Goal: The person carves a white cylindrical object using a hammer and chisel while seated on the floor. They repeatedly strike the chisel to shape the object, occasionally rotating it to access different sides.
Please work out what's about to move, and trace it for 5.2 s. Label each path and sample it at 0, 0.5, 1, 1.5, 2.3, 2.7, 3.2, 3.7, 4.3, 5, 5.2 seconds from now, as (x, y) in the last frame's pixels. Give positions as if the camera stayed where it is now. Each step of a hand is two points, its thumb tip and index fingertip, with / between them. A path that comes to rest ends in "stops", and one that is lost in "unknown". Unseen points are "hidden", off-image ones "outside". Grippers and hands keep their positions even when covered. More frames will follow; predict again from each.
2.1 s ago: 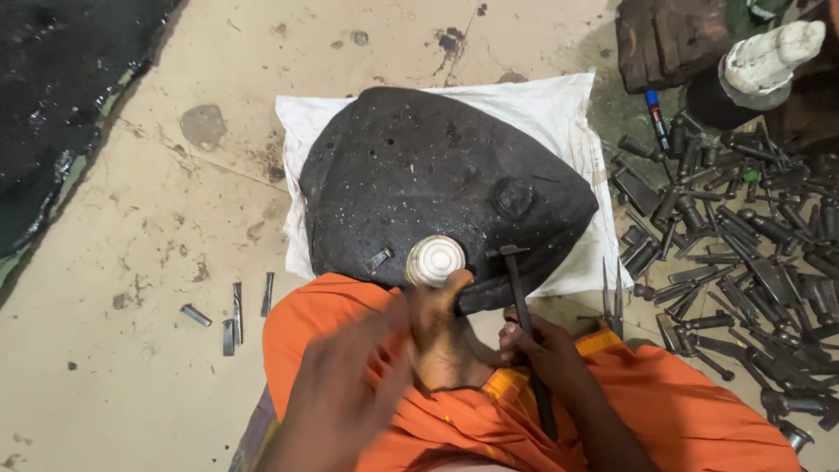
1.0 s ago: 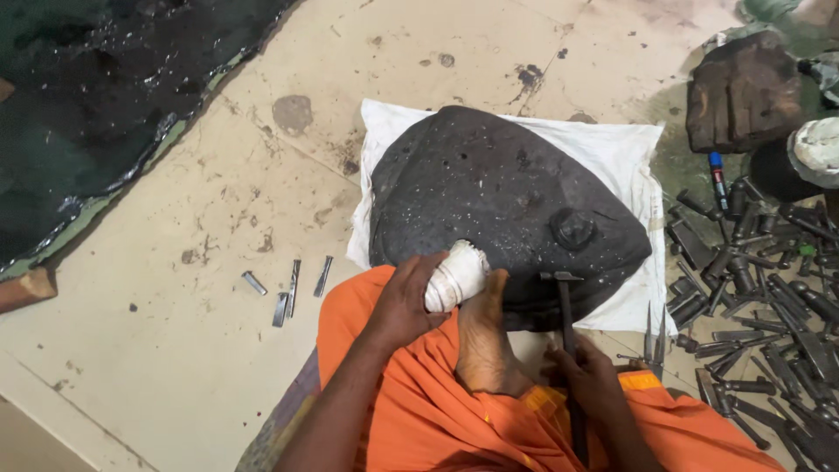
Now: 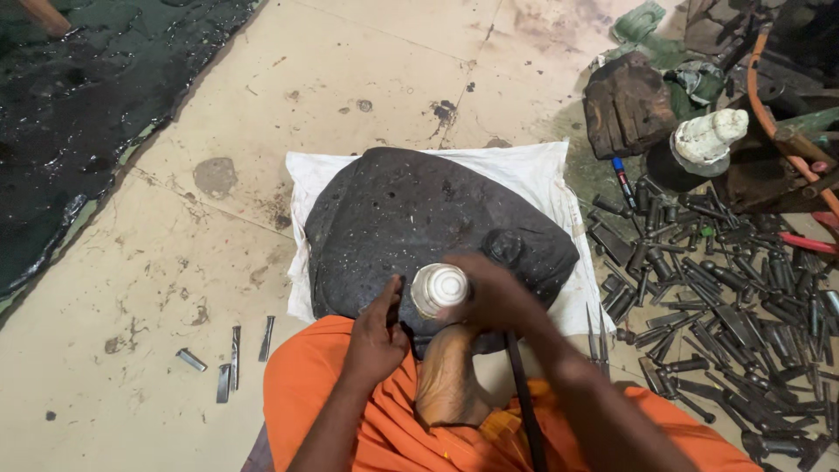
white carved cylindrical object: (439, 290) (437, 284) (437, 284) (429, 290) (434, 288) (444, 284) (442, 302) (441, 302) (478, 283) (491, 262) (487, 271)
black round ring base: (505, 246) (490, 256) (418, 331) (403, 327) (410, 311) (411, 306) (410, 312) (408, 318) (416, 301) (416, 301) hidden
metal divider compass: (598, 344) (598, 344) (598, 344) (598, 344) (598, 344) (598, 344) (598, 344) (598, 344) (595, 331) (594, 322) (594, 323)
left hand: (392, 328)/(392, 275) (393, 314)/(386, 271) (384, 330)/(395, 304) (409, 351)/(401, 304) (423, 324)/(403, 277) (430, 314)/(417, 266) (424, 328)/(416, 287) (426, 330)/(421, 281) (497, 301)/(478, 256) (502, 289)/(486, 242) (478, 292)/(485, 254)
right hand: (447, 302)/(455, 256) (479, 276)/(477, 245) (417, 358)/(425, 283) (426, 311)/(426, 260) (448, 304)/(429, 265) (461, 305)/(451, 260) (458, 318)/(438, 280) (457, 300)/(449, 273) (585, 339)/(592, 327) (573, 362)/(593, 327) (571, 359)/(593, 327)

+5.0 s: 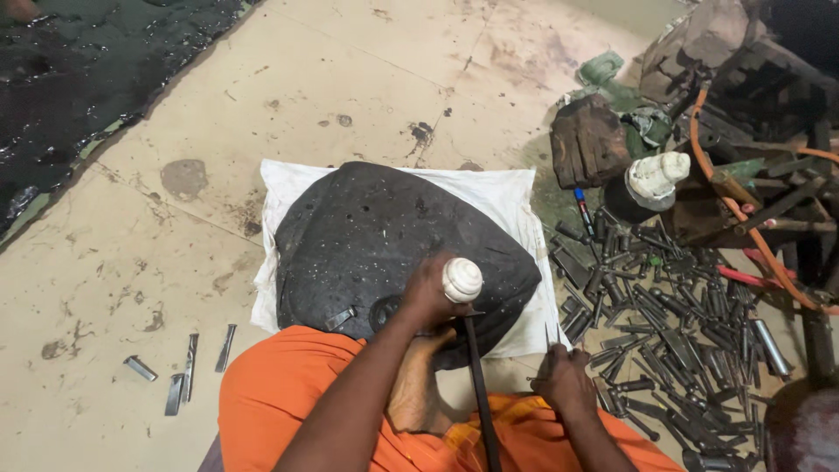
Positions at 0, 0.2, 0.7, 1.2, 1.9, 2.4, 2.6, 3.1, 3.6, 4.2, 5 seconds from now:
white carved cylindrical object: (460, 281) (456, 289) (447, 314) (442, 324) (440, 329) (438, 330) (437, 328) (428, 281) (433, 296) (424, 301) (420, 305)
metal divider compass: (554, 344) (554, 344) (558, 335) (531, 364) (511, 374) (517, 373) (517, 373) (549, 365) (534, 351) (521, 347) (527, 347)
left hand: (469, 307)/(456, 260) (446, 309)/(455, 272) (445, 339)/(456, 290) (440, 363)/(455, 302) (443, 362)/(455, 309) (439, 360)/(453, 308) (439, 357)/(452, 307) (449, 289)/(425, 256) (455, 304)/(430, 270) (447, 312)/(423, 271) (431, 395)/(432, 364)
right hand: (534, 382)/(553, 348) (532, 379)/(554, 348) (551, 355)/(556, 332) (546, 383)/(547, 358) (522, 389)/(532, 370) (521, 387)/(531, 367) (519, 385)/(529, 364) (556, 383)/(558, 375) (519, 371)/(526, 357) (502, 383)/(512, 371) (506, 383)/(503, 375)

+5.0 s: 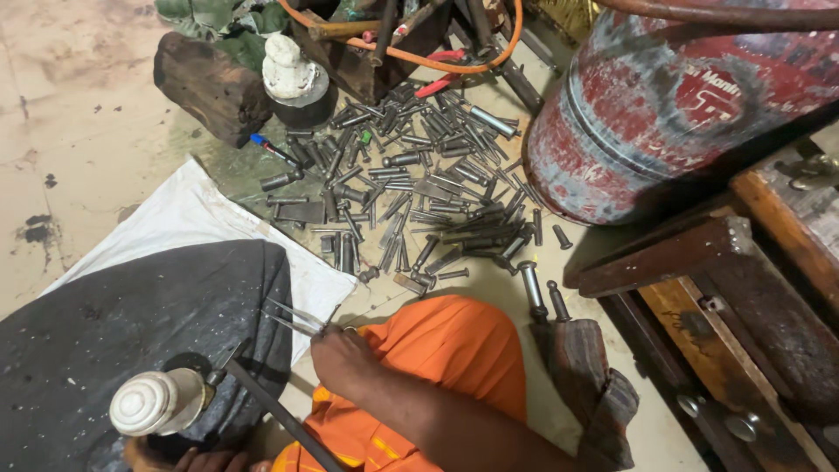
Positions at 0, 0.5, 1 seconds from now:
left hand: (271, 439)/(239, 422) (251, 455)/(233, 443) (248, 447)/(227, 449)

